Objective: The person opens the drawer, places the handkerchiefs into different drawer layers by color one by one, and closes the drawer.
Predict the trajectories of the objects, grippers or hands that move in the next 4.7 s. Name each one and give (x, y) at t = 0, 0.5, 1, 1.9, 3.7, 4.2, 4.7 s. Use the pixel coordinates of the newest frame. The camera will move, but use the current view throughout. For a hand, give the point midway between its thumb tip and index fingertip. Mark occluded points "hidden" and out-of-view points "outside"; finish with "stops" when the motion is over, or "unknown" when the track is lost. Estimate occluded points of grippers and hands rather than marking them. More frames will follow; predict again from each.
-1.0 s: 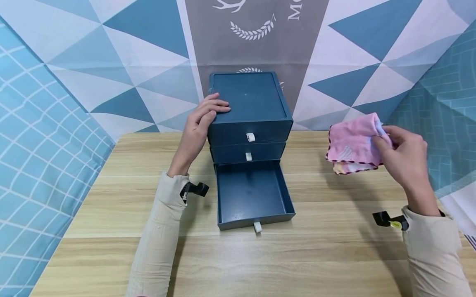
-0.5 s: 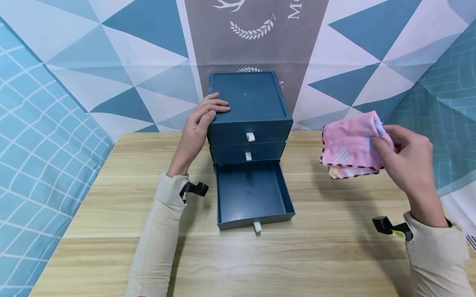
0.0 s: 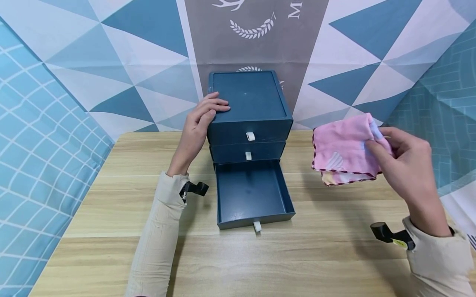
pink folded handkerchief: (347, 149) (331, 158) (304, 167) (278, 174) (245, 190) stops
right hand: (367, 141) (348, 147) (319, 156) (289, 165) (258, 177) (260, 187) (263, 231)

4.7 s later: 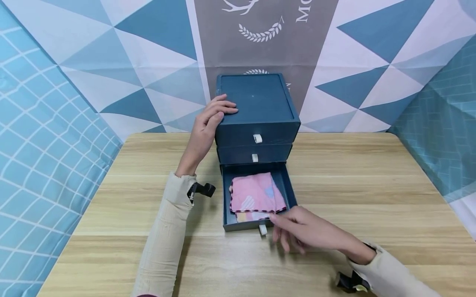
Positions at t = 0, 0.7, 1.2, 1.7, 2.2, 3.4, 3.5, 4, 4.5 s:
dark blue drawer with white tab: (259, 199) (259, 199) (258, 198) (259, 195) (258, 190) (257, 184) (257, 183) (255, 180) (254, 173)
right hand: (270, 233) (254, 249) (249, 244) (250, 238) (250, 231) (249, 216) (248, 215) (246, 202) (245, 192)

